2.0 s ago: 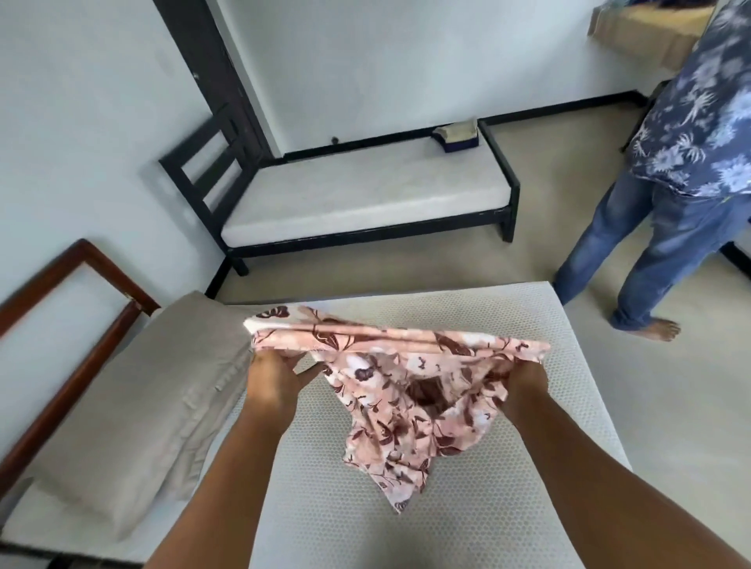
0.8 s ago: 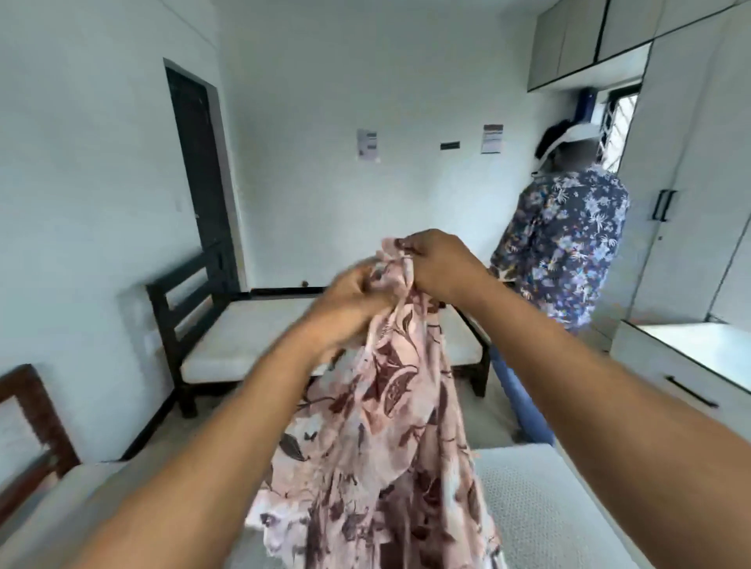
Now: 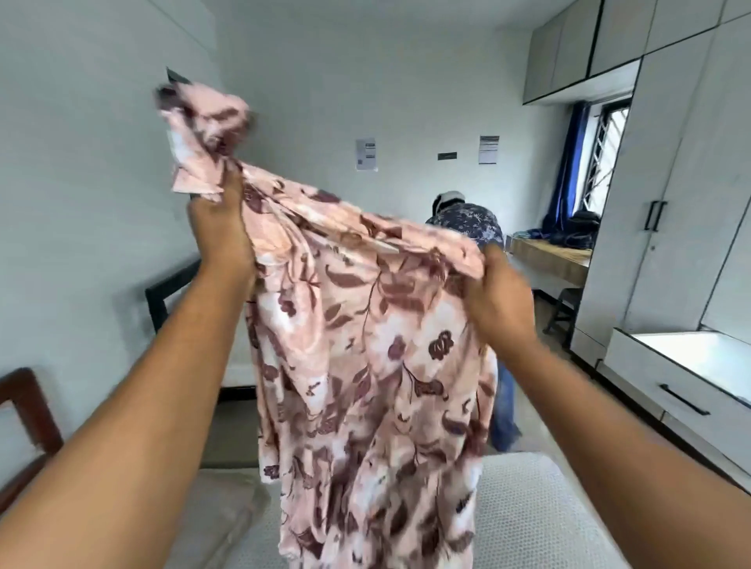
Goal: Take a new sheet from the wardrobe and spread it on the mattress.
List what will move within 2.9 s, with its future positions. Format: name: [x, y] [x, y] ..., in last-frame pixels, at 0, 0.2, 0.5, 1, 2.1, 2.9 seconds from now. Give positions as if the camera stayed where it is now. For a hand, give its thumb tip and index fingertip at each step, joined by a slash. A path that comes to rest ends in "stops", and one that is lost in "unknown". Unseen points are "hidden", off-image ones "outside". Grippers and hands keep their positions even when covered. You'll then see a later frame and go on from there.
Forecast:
pink floral bedsheet: [370, 364] [356, 364] [356, 428] outside outside outside
left hand: [239, 160]/[241, 170] [215, 149]/[214, 158] [265, 223]/[261, 222] [385, 439]/[370, 435] [379, 559]/[375, 543] [475, 529]/[452, 492]
right hand: [467, 279]/[471, 265] [441, 247]/[439, 276] [455, 303]/[454, 325] [388, 428]/[396, 435] [483, 464]/[467, 451] [472, 500]/[460, 520]

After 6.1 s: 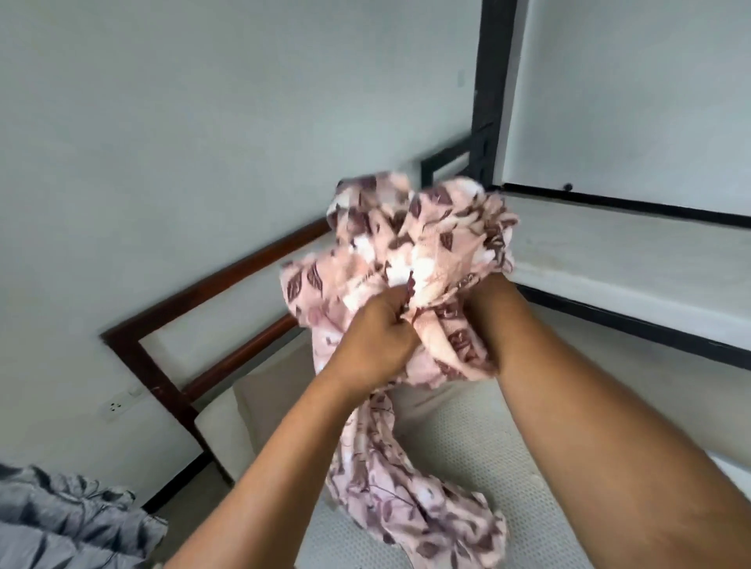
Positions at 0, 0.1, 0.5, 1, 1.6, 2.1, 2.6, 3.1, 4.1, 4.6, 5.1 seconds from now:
pink floral bedsheet: [405, 323] [403, 408] [426, 442] [551, 561] outside outside outside outside outside outside outside
left hand: [431, 319]/[438, 310] [429, 356]/[433, 346] [582, 513]/[581, 522] outside outside outside unknown

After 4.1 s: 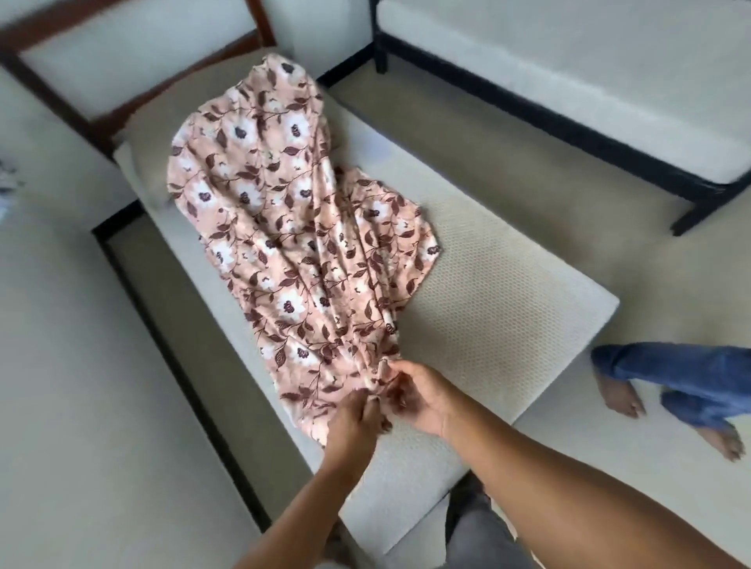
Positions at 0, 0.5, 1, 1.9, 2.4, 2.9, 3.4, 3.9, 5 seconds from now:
pink floral bedsheet: [299, 252] [316, 253] [309, 295] [416, 283] [429, 316] [400, 328] [352, 379] [341, 417] [344, 457]
left hand: [375, 402]/[382, 413] [364, 450]/[378, 453] [330, 512]/[352, 532] [425, 442]/[422, 457] [435, 470]/[423, 467] [345, 511]/[347, 512] outside [372, 565]/outside [356, 549]/[362, 528]
right hand: [385, 368]/[382, 376] [397, 304]/[394, 316] [391, 323]/[365, 340] [602, 281]/[613, 289] [514, 350]/[514, 328] [465, 382]/[461, 381] [371, 479]/[348, 469] [362, 508]/[360, 511] [352, 554]/[357, 532]

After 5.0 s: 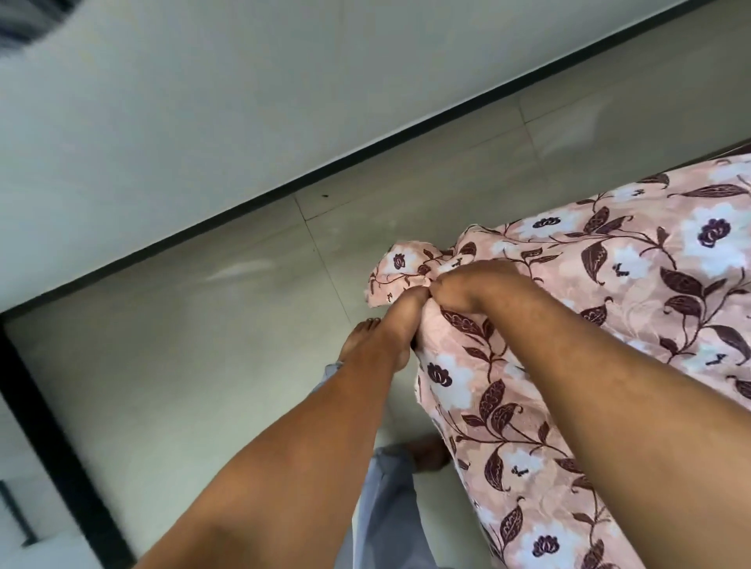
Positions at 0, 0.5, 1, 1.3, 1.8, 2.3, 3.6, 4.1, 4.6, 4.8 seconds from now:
pink floral bedsheet: [598, 328] [597, 399] [562, 391] [557, 386] [593, 377] [628, 386] [664, 449] [727, 493] outside outside
left hand: [436, 289]/[454, 302] [455, 319]/[465, 324] [393, 311]/[408, 313] [410, 321]/[446, 334] [464, 274]/[469, 298] [469, 275]/[450, 283] [405, 356]/[398, 372] [477, 407]/[507, 354] [546, 552]/[578, 500] outside
right hand: [432, 280]/[441, 282] [448, 290]/[466, 298] [443, 289]/[456, 302] [444, 282]/[456, 294] [471, 236]/[478, 236] [471, 417]/[524, 404] [458, 480]/[466, 485] [447, 502]/[511, 463] outside outside

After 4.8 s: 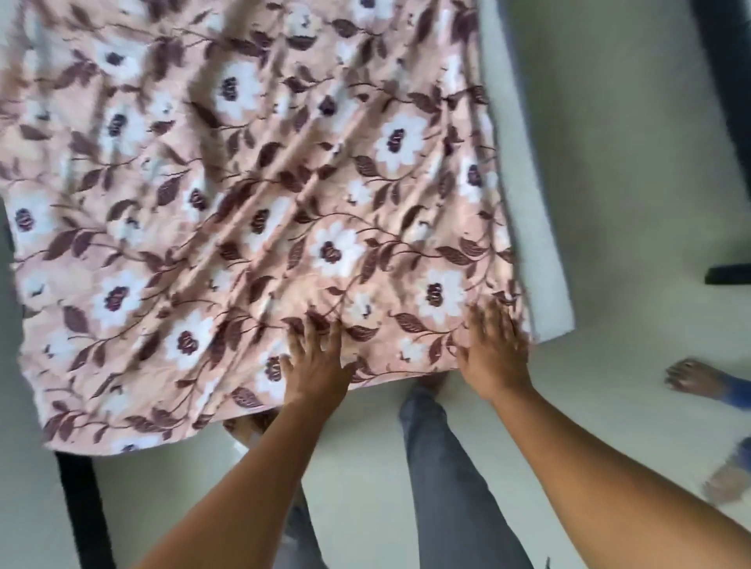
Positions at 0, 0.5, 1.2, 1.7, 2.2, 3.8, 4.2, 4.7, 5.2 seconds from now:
pink floral bedsheet: [264, 211] [280, 190] [319, 187] [354, 159] [379, 185] [379, 176] [378, 173] [376, 171] [376, 163]
left hand: [357, 360]/[334, 317] [455, 341]/[453, 289] [509, 296]/[526, 253] [534, 237]/[552, 209] [580, 267]/[559, 248] [579, 252]/[576, 256] [550, 267]/[554, 259] [557, 308]/[533, 306] [550, 308]/[534, 307]
right hand: [459, 348]/[475, 311] [539, 309]/[539, 313] [585, 311]/[602, 300] [574, 291]/[593, 300] [601, 311]/[615, 311] [576, 329]/[566, 328] [567, 330]/[552, 329] [565, 311]/[545, 308] [544, 316]/[522, 315]

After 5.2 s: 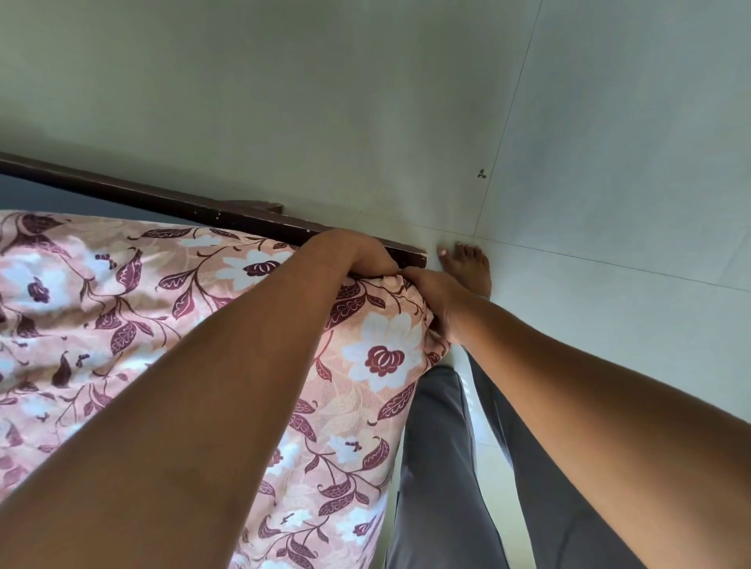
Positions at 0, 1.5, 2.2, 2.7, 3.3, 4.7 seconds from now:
pink floral bedsheet: [176, 334] [149, 383] [123, 466] stops
left hand: [395, 279]/[384, 296] [348, 282]/[331, 257] [50, 560]/outside outside outside outside
right hand: [410, 267]/[399, 286] [371, 323]/[377, 274] [63, 552]/[5, 433] outside unknown

